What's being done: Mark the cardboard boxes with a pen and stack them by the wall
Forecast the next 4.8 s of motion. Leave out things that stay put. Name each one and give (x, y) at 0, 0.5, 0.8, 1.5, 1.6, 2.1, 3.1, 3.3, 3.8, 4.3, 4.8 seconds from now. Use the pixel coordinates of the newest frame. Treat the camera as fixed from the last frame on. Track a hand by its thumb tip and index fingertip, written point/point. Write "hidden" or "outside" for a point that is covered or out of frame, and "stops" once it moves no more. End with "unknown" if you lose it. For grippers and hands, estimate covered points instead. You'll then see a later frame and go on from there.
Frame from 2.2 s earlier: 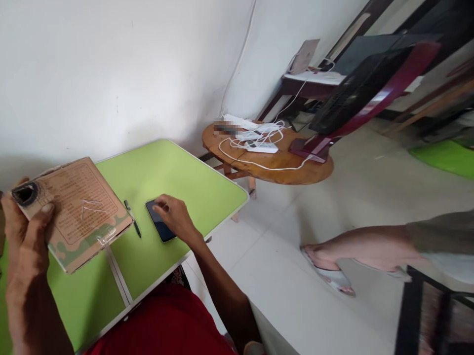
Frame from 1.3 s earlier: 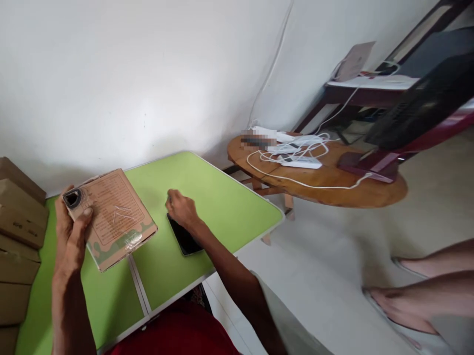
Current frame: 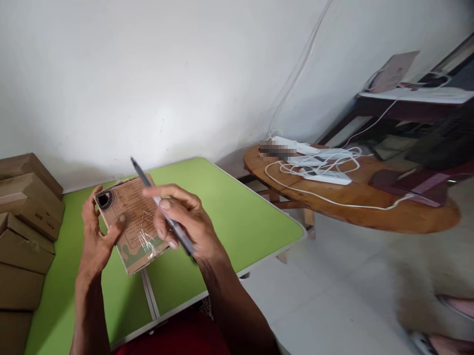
cardboard box with green print: (135, 227) (137, 226) (134, 228) (134, 228) (134, 230) (123, 213) (127, 217) (129, 224) (153, 205) (144, 216) (135, 227)
black and grey pen: (163, 210) (176, 195) (154, 202) (163, 189) (165, 184) (175, 235) (170, 263) stops
smartphone: (206, 237) (206, 237) (206, 237) (206, 237) (206, 237) (206, 237) (200, 247) (211, 252) hidden hidden (223, 229)
left hand: (126, 213)/(104, 189) (124, 213)/(103, 189) (123, 216)/(102, 191) (124, 216)/(102, 192) (123, 215)/(102, 193) (113, 213)/(95, 188) (117, 213)/(94, 188) (116, 215)/(95, 191) (118, 224)/(100, 197) unknown
right hand: (158, 204)/(144, 191) (176, 186)/(166, 202) (146, 201)/(134, 207) (142, 190)/(143, 194) (152, 178)/(149, 178) (173, 231)/(165, 229) (188, 251)/(193, 251) (206, 256)/(202, 250) (149, 273)/(124, 235) (152, 272)/(123, 237) (216, 229)/(210, 232)

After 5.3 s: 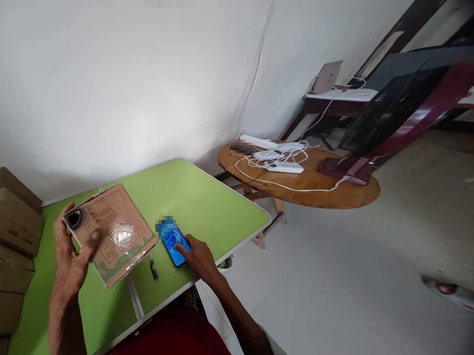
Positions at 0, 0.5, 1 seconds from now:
cardboard box with green print: (111, 234) (121, 255) (121, 225)
left hand: (97, 227)/(76, 206) (59, 241)/(75, 213) unknown
right hand: (177, 244)/(183, 249) (140, 210)/(132, 228) (150, 185)/(153, 167)

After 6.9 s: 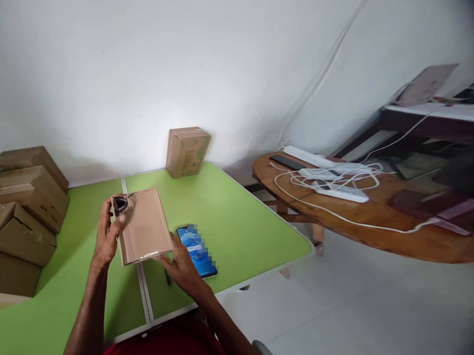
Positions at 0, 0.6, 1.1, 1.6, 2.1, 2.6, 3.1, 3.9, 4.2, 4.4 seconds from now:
plain cardboard box with torn corner: (142, 227) (158, 240) (159, 236) (160, 235) (155, 219) (154, 222) (148, 226) (158, 244) stops
black and grey pen: (168, 277) (168, 277) (168, 277) (168, 277) (168, 277) (189, 266) (209, 255) (201, 231) (185, 225) (181, 227)
left hand: (121, 212)/(122, 200) (147, 222)/(135, 196) (143, 205)/(143, 194) (143, 198)/(148, 198) (137, 203)/(138, 202) (138, 204)/(137, 204) (129, 208)/(131, 205) (137, 219)/(137, 208) (149, 234)/(137, 205) (151, 234)/(137, 204)
right hand: (151, 252)/(150, 235) (143, 211)/(153, 189) (150, 204)/(160, 196) (149, 203)/(162, 195) (196, 200)/(198, 190) (170, 260)/(169, 253) (197, 254)/(192, 237) (192, 210)/(173, 206) (160, 223)/(157, 218) (155, 226)/(152, 223)

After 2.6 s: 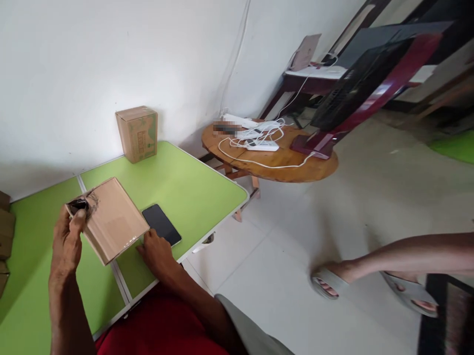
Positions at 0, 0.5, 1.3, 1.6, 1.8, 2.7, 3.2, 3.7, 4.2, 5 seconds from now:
plain cardboard box with torn corner: (110, 219) (104, 225) (116, 239) (116, 240) (117, 240) (118, 236) (89, 231) (90, 232) (78, 246) (87, 246)
black and grey pen: (142, 247) (155, 234) (83, 226) (92, 220) (90, 224) (121, 200) (138, 218) (132, 219) (125, 233) (125, 233)
smartphone: (161, 226) (161, 226) (161, 226) (161, 226) (161, 226) (161, 226) (161, 226) (161, 226) (161, 226) (152, 237)
left hand: (84, 206)/(89, 205) (74, 214)/(82, 209) (85, 222)/(90, 210) (103, 233)/(89, 207) (106, 232)/(90, 206) (101, 230)/(88, 206) (70, 233)/(70, 218) (71, 231)/(70, 218) (55, 239)/(54, 224) (58, 243)/(57, 224)
right hand: (142, 248)/(140, 242) (154, 236)/(150, 221) (121, 199)/(112, 199) (100, 221)/(102, 216) (95, 225)/(99, 222) (118, 192)/(122, 193) (141, 225)/(144, 229) (139, 233)/(137, 231) (111, 253)/(99, 229) (163, 244)/(168, 235)

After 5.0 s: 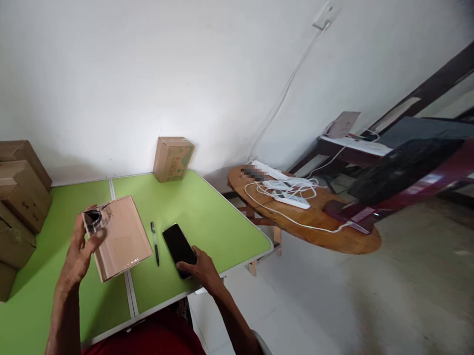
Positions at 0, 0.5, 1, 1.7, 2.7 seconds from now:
plain cardboard box with torn corner: (120, 238) (121, 240) (138, 229) (122, 244) (121, 250)
smartphone: (180, 249) (170, 246) (111, 252) (185, 241) (171, 242)
left hand: (104, 226)/(98, 210) (103, 230)/(97, 211) (100, 246)/(97, 223) (105, 232)/(97, 212) (93, 236)/(111, 234)
right hand: (178, 263)/(184, 256) (168, 267)/(163, 244) (107, 280)/(108, 242) (182, 241)/(185, 244) (146, 214)/(120, 229)

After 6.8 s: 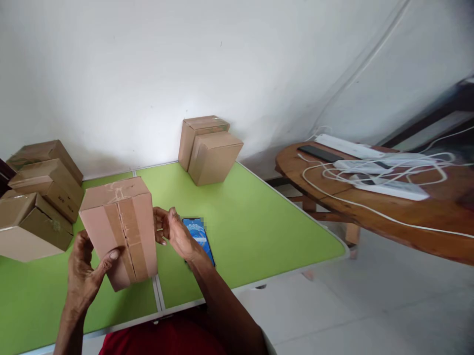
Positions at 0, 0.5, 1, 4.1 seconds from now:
narrow taped cardboard box with round hole: (122, 233) (133, 241) (147, 250) (130, 246)
black and grey pen: hidden (182, 230) (182, 230) (206, 239)
left hand: (114, 247)/(97, 238) (130, 245)/(115, 234) (140, 234)/(121, 200) (129, 240)/(93, 209)
right hand: (169, 205)/(142, 218) (137, 232)/(147, 203) (149, 239)/(144, 207) (183, 252)/(193, 244)

